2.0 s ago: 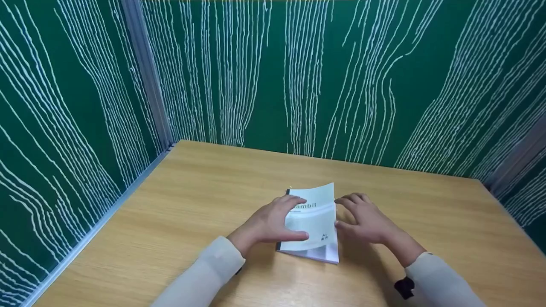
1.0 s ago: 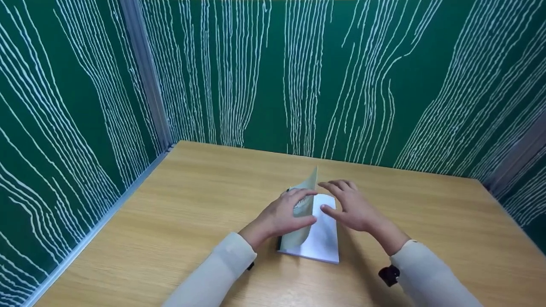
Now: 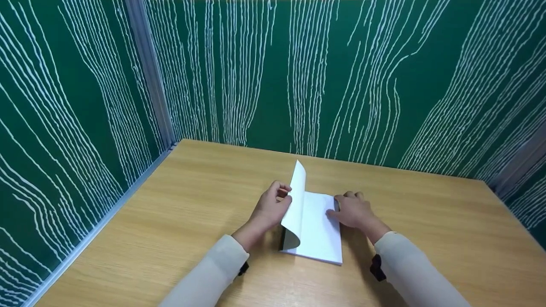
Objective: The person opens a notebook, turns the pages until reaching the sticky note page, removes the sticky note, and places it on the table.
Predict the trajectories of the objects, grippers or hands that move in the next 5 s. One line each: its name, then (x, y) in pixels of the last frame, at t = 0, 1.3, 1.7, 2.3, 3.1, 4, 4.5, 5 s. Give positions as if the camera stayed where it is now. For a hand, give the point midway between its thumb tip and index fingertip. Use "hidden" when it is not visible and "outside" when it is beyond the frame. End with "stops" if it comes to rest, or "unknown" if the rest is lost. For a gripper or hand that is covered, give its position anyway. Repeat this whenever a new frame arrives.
left hand: (303, 190) (291, 187) (290, 189) (291, 190) (291, 190) (299, 191) stops
right hand: (343, 203) (347, 207) (346, 206) (349, 194) (335, 190) (309, 197) (322, 199) (341, 202)

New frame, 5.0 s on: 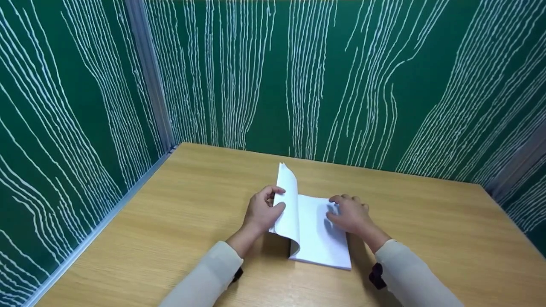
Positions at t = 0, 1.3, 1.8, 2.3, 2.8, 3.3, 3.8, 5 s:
right hand: (339, 205) (343, 207) (343, 203) (345, 197) (327, 194) (312, 200) (306, 202) (341, 213)

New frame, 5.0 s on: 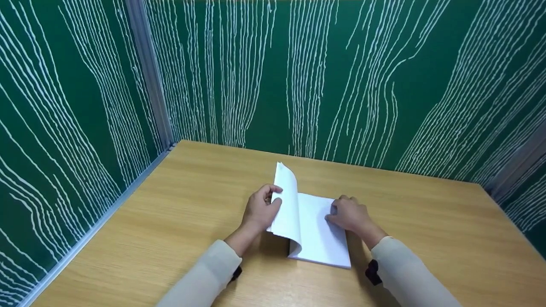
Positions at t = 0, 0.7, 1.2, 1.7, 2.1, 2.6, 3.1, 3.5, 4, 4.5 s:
right hand: (340, 212) (340, 207) (339, 207) (338, 203) (345, 191) (338, 189) (323, 192) (309, 199) (310, 202) (333, 204)

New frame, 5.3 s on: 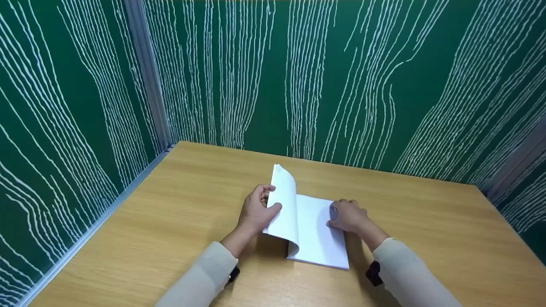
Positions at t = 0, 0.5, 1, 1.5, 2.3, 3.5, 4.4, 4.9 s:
right hand: (339, 214) (340, 212) (340, 211) (340, 209) (339, 208) (338, 210) (350, 195) (348, 195)

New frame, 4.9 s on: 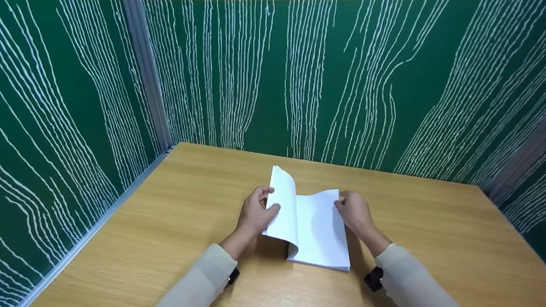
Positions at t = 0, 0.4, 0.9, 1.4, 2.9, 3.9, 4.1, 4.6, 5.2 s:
right hand: (348, 196) (343, 195) (326, 199) (312, 204) (332, 211) (342, 214) (342, 214) (341, 213) (341, 209)

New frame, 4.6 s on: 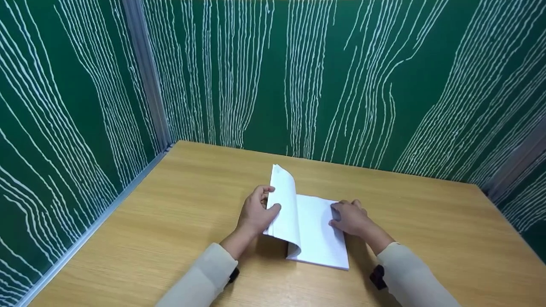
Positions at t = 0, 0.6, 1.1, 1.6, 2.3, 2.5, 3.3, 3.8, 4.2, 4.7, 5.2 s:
right hand: (340, 211) (340, 207) (346, 199) (346, 197) (329, 198) (320, 204) (311, 215) (304, 210) (311, 214) (336, 210) (340, 211)

